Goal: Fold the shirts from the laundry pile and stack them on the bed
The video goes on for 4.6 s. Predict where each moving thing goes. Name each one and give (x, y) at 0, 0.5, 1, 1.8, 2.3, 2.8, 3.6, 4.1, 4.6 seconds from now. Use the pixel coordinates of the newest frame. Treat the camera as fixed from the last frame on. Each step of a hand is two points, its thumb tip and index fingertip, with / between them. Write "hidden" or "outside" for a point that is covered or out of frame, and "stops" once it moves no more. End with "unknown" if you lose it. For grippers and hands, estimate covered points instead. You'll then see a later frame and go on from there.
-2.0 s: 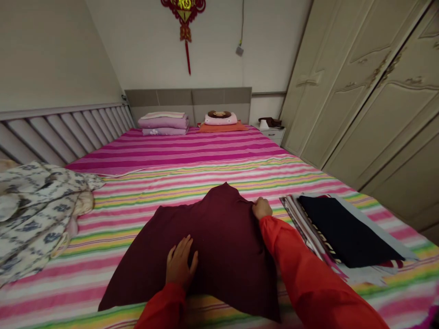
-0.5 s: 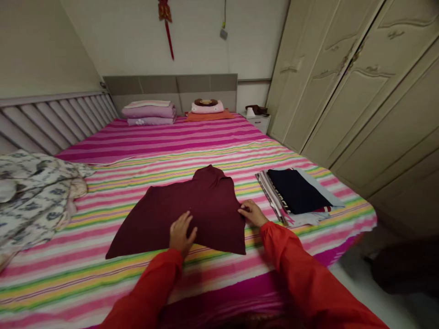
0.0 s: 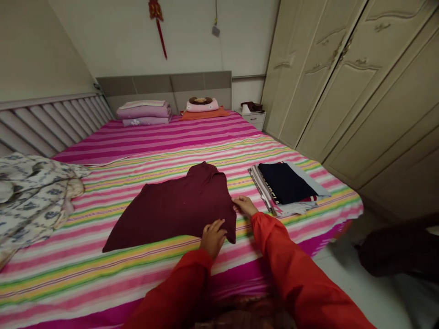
left hand: (224, 238)/(229, 233) (206, 214)/(207, 218) (218, 228)/(214, 238) (245, 259)/(241, 251) (123, 243)/(112, 244) unknown
right hand: (230, 198)/(236, 202) (229, 205)/(233, 203) (233, 197)/(234, 201) (227, 207)/(225, 201) (223, 208)/(222, 209) (225, 206)/(225, 208) (235, 201)/(235, 200) (230, 198)/(233, 199) (230, 197)/(233, 199)

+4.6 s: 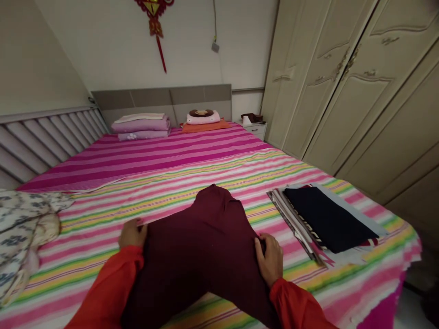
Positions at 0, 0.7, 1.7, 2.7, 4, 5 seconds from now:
left hand: (148, 221)/(144, 218) (155, 233)/(155, 225) (159, 236)/(162, 226) (161, 233)/(163, 224) (117, 307)/(115, 314) (211, 303)/(210, 295)
right hand: (256, 237)/(258, 237) (225, 196)/(228, 205) (212, 183)/(214, 185) (248, 195)/(247, 194) (242, 298)/(238, 300) (275, 260)/(279, 267)

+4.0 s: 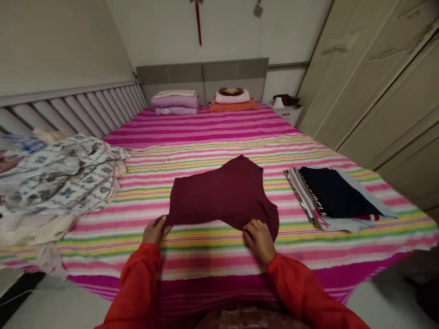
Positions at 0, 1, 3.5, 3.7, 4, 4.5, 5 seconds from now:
maroon short-sleeved shirt: (219, 193) (225, 197) (227, 201) (224, 202) (221, 201) (216, 199) (216, 195)
left hand: (168, 214)/(166, 219) (225, 227)/(223, 227) (190, 223)/(191, 226) unknown
right hand: (247, 230)/(244, 231) (277, 214)/(279, 221) (237, 236)/(230, 232) (239, 239)/(231, 234) (239, 239)/(232, 235) (222, 233)/(217, 219) (223, 237)/(218, 213)

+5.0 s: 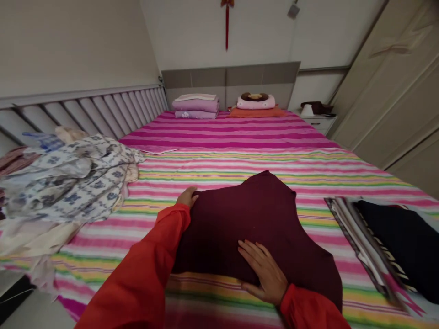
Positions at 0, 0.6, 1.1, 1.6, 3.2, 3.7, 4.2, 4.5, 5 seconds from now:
left hand: (199, 197)/(197, 191) (209, 176)/(206, 174) (212, 200)/(213, 193) (233, 241)/(236, 228) (190, 231)/(187, 220) unknown
right hand: (243, 284)/(237, 248) (243, 287)/(238, 249) (243, 286)/(238, 248) (241, 280)/(237, 249) (265, 207)/(264, 199) (250, 189)/(250, 181) (251, 184)/(256, 180) (248, 231)/(247, 215) (276, 265)/(273, 241)

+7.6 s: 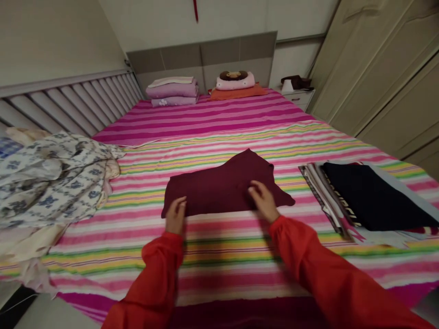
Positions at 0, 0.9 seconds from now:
left hand: (183, 202)/(184, 196) (167, 216)/(177, 205)
right hand: (250, 188)/(250, 182) (276, 205)/(260, 194)

